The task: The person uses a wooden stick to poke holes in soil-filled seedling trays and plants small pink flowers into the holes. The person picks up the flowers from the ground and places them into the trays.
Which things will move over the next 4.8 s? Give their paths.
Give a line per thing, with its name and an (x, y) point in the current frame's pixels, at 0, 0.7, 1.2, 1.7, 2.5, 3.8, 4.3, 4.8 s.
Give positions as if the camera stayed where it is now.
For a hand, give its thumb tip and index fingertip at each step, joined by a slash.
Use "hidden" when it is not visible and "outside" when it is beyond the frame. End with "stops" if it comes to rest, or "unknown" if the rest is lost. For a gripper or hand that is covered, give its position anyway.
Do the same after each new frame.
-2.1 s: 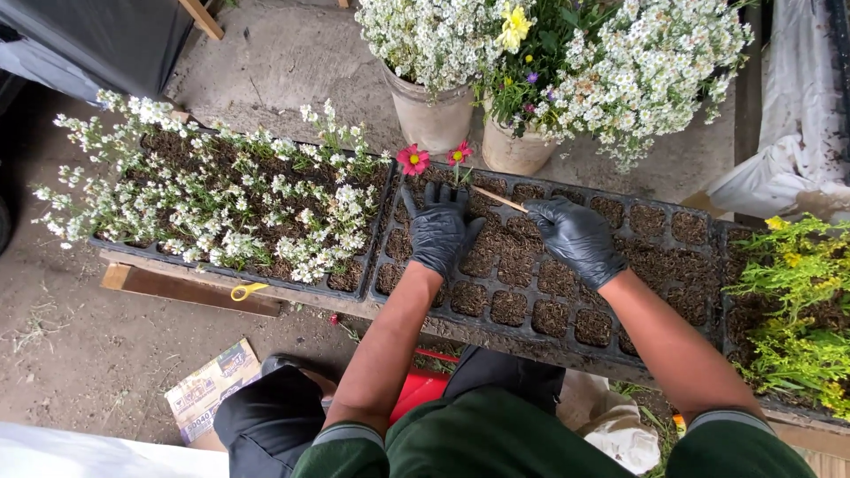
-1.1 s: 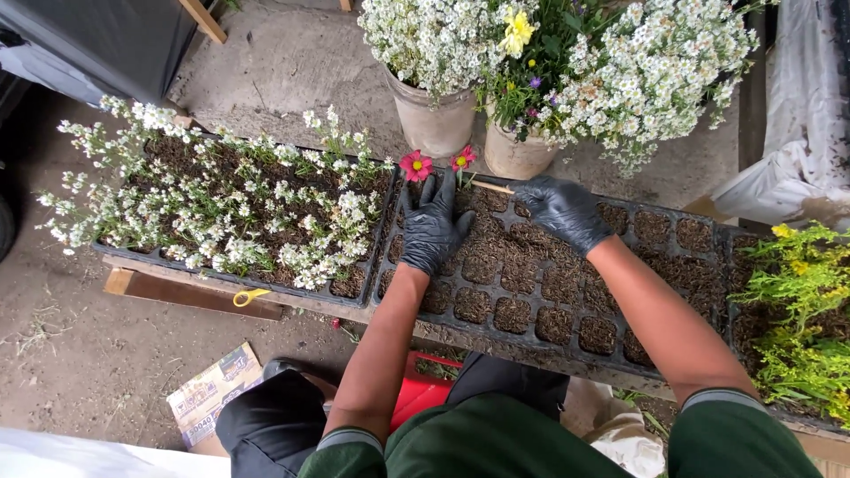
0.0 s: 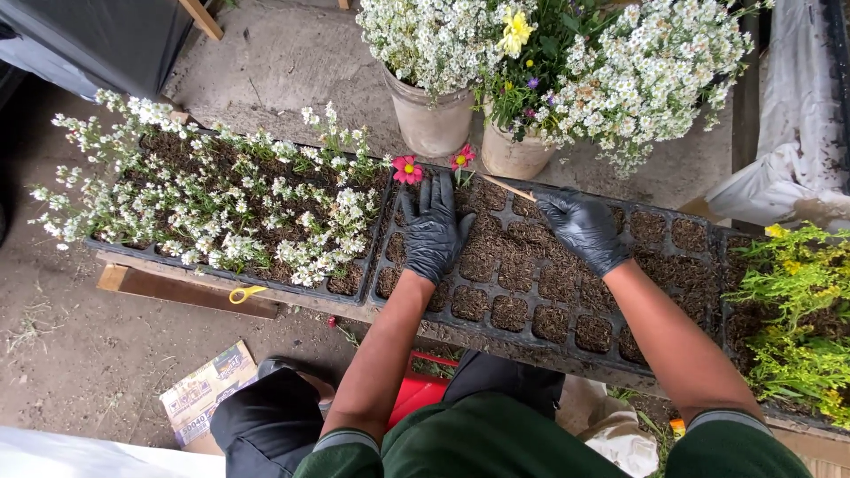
thin wooden stick: (518, 193) (533, 199) (523, 206) (529, 205) (522, 206) (520, 232) (521, 218) (533, 244)
left hand: (474, 215)/(444, 173) (462, 233)/(424, 192) (458, 217)/(428, 177) (466, 214)/(431, 178) (481, 237)/(466, 207) (478, 248)/(470, 228) (480, 251)/(473, 235) (474, 243)/(470, 226)
right hand: (545, 207)/(542, 200) (560, 217)/(560, 208) (559, 224)/(550, 217) (561, 222)/(552, 215) (548, 225)/(544, 216) (562, 245)/(546, 232) (548, 222)/(539, 213) (559, 243)/(547, 233)

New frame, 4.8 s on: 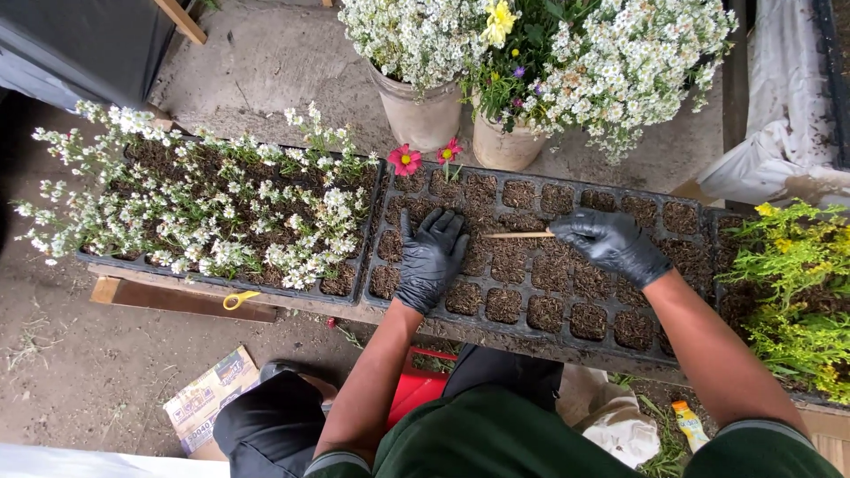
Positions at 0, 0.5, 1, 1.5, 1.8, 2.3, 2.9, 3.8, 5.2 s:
thin wooden stick: (526, 235) (520, 206) (523, 209) (548, 181) (558, 181) (545, 171) (511, 168) (501, 161) (501, 164)
left hand: (467, 237)/(462, 220) (477, 224)/(475, 202) (475, 237)/(470, 222) (468, 258)/(460, 229) (502, 225)/(485, 192) (512, 226)/(490, 189) (502, 234)/(487, 203) (502, 234)/(488, 203) unknown
right hand: (552, 233)/(539, 223) (556, 212)/(547, 203) (560, 221)/(548, 212) (575, 194)/(570, 177) (577, 204)/(565, 186) (554, 180)/(554, 163) (511, 156)/(512, 155) (507, 153)/(497, 134) (493, 164)/(493, 165)

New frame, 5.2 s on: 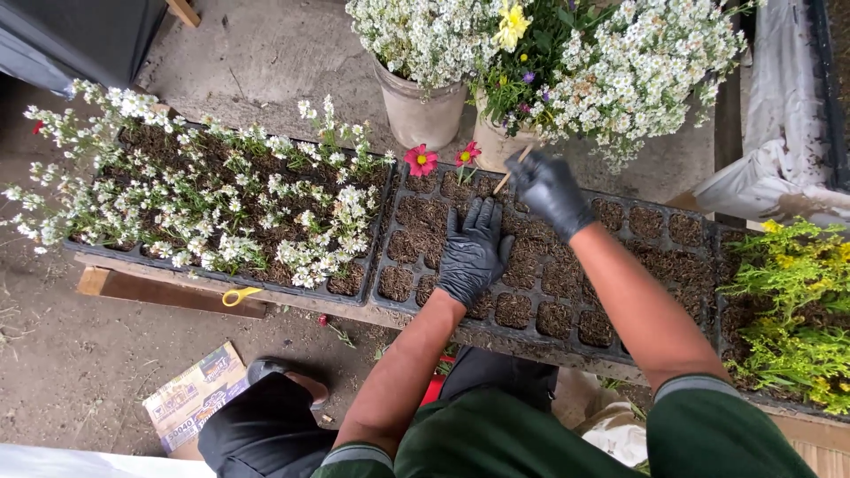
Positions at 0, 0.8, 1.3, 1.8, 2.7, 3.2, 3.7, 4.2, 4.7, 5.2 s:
thin wooden stick: (514, 169) (504, 186) (566, 200) (566, 230) (631, 276) (629, 285) stops
right hand: (508, 168)/(507, 169) (495, 185)/(496, 188) (557, 203)/(556, 201) (579, 233)/(574, 225) (597, 321)/(619, 296) (479, 402)/(460, 387) (464, 390)/(463, 366) (492, 360)/(494, 348) (461, 374)/(464, 381) (450, 368)/(453, 365)

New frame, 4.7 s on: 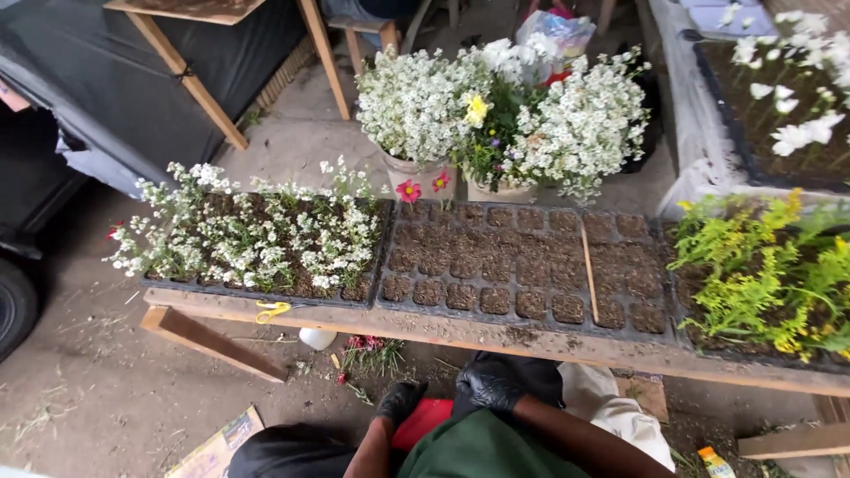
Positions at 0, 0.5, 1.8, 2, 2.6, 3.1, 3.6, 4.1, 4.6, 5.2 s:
left hand: (430, 385)/(422, 396) (389, 443)/(374, 444) (337, 427)/(353, 414) (346, 415)/(338, 416) (313, 394)/(307, 399) (274, 379)/(265, 387) (280, 379)/(260, 379) (276, 385)/(258, 390) (279, 383)/(260, 386) (272, 383)/(256, 381)
right hand: (464, 385)/(468, 392) (453, 380)/(457, 379) (423, 384)/(432, 389) (411, 384)/(416, 387) (406, 383)/(415, 389) (404, 391)/(415, 394) (353, 375)/(362, 376) (369, 368)/(380, 370) (344, 393)/(355, 392) (335, 399)/(347, 394)

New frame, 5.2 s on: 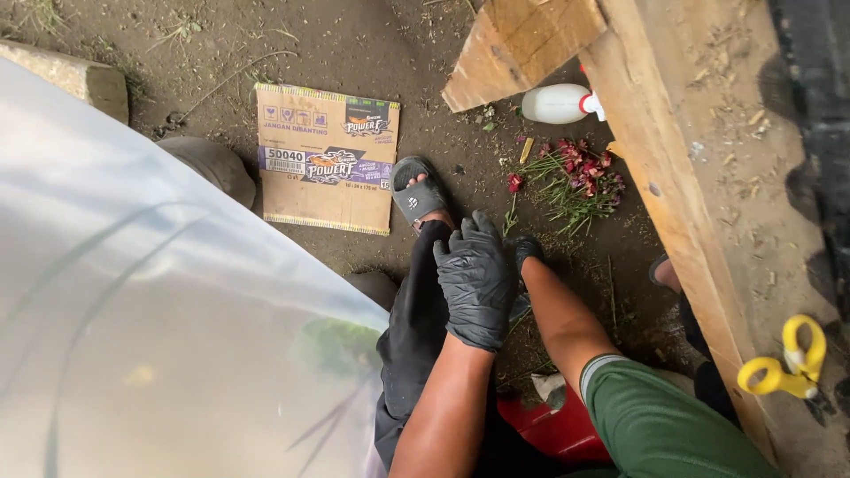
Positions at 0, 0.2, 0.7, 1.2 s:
small dark pink flower with green stem: (513, 204) (513, 204) (520, 211) (567, 265)
right hand: (503, 239)/(512, 234) (471, 232)/(480, 226) (481, 250)/(488, 239) (553, 321)/(556, 315)

